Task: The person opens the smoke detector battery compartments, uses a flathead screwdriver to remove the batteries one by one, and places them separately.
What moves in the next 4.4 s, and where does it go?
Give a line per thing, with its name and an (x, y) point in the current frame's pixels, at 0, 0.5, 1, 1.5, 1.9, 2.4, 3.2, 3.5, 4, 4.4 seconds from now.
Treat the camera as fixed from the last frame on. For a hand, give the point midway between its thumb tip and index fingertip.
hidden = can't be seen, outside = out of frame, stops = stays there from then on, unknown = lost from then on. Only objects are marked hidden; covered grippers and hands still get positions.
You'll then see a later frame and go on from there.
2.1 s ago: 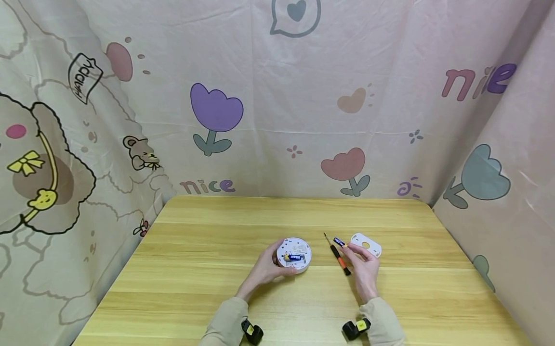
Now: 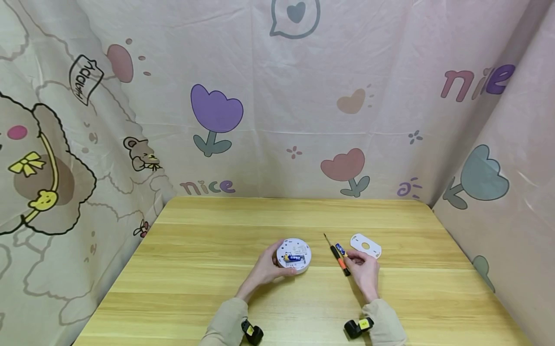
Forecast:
right hand: (342, 259) (342, 259) (342, 257) (342, 257) (342, 257) (342, 254) (303, 256) (294, 258) (291, 260) (289, 262)

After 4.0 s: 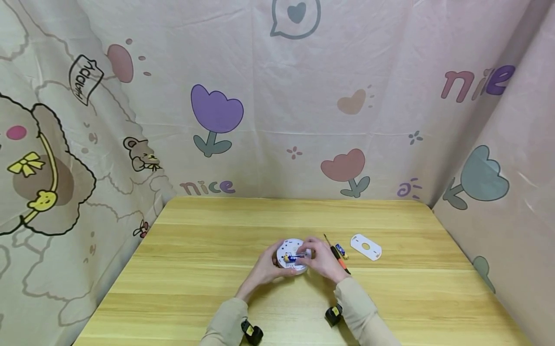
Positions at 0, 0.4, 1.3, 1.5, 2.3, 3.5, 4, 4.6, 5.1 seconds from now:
blue and yellow battery: (293, 259) (293, 259) (293, 258) (295, 256) (300, 253) (314, 249) (324, 245) (341, 240) (349, 243)
right hand: (291, 261) (290, 262) (289, 262) (290, 261) (296, 258) (312, 254) (324, 249) (343, 246) (351, 247)

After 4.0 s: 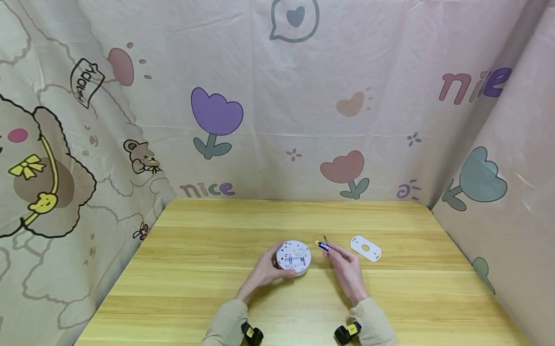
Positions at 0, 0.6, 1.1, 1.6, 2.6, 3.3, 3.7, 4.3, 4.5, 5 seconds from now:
blue and yellow battery: (323, 246) (341, 241) (349, 244) (349, 248) (348, 252) stops
right hand: (324, 251) (343, 247) (350, 249) (349, 252) stops

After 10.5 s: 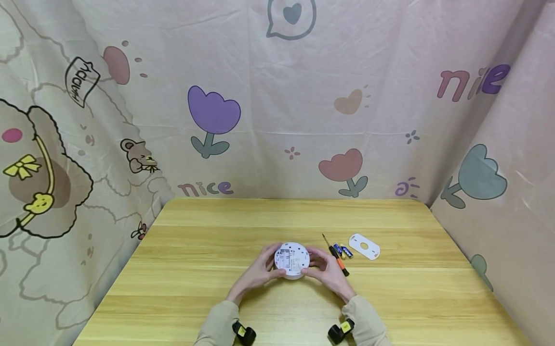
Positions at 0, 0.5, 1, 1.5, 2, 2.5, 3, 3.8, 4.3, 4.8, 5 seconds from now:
right hand: (299, 262) (298, 263) (298, 263) (316, 251) (363, 243) (366, 248) (364, 251) stops

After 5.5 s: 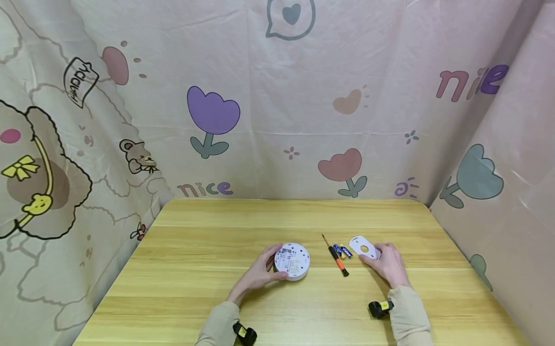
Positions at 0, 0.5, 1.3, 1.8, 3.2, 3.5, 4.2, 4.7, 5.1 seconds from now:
white oval mounting plate: (365, 248) (364, 247) (366, 249) (366, 246) (317, 248) (307, 251) (300, 255) (296, 256) (293, 257)
right hand: (364, 253) (364, 252) (364, 251) (364, 250) (314, 252) (306, 255) (299, 258) (295, 260) (293, 259)

